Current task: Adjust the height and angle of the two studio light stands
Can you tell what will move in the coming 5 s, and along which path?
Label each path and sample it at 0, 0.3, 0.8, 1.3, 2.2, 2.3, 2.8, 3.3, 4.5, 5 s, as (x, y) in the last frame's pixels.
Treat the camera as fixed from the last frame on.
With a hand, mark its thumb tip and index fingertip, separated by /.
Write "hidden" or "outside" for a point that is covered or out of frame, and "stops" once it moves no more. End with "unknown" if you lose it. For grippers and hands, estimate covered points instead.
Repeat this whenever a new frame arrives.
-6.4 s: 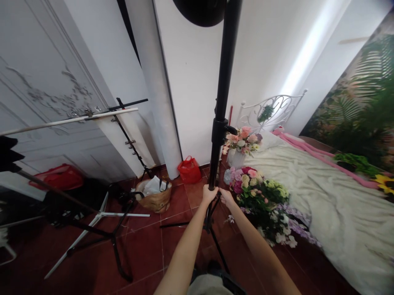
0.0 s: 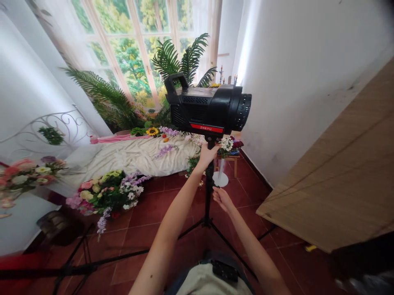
black light stand with red-labeled LED studio light: (210, 152) (210, 152) (211, 153) (210, 162) (211, 123) (213, 111) (212, 115) (212, 114) (212, 110) (211, 111)
left hand: (221, 144)/(216, 150) (222, 144)/(217, 149) (220, 151)/(218, 154) (207, 179)/(207, 177) (217, 174)/(213, 179) stops
right hand: (214, 187)/(219, 194) (216, 191)/(222, 193) (217, 188)/(220, 177) (204, 178)/(205, 173) (197, 127)/(203, 130) (197, 118)/(203, 122) (205, 141)/(208, 123) (215, 190)/(217, 194) (217, 183)/(213, 192) (217, 184)/(219, 193)

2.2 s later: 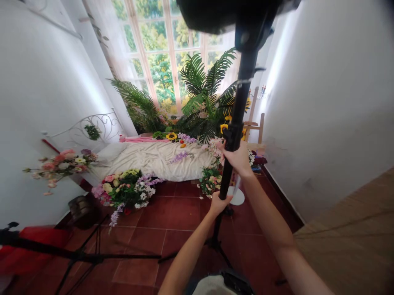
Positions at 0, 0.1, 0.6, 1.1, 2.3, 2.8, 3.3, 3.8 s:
black light stand with red-labeled LED studio light: (233, 139) (236, 127) (235, 130) (234, 128) (235, 123) stops
right hand: (215, 145)/(222, 148) (217, 136)/(223, 140) (223, 161)/(229, 140) (228, 216)/(230, 221) (232, 207)/(226, 216) (232, 208)/(234, 220) (232, 211)/(232, 214) (226, 211)/(231, 214)

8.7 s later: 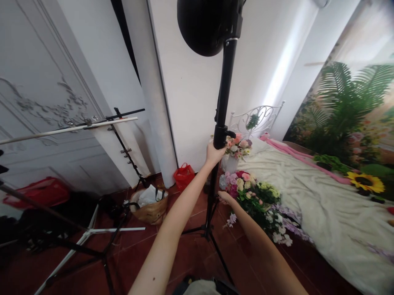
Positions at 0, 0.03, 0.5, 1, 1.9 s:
black light stand with round dome lamp: (219, 141) (220, 141) (220, 139) (219, 140) (216, 161)

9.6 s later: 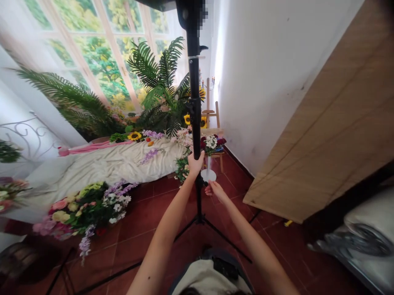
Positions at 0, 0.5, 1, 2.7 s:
black light stand with red-labeled LED studio light: (195, 113) (197, 115) (199, 115) (197, 144)

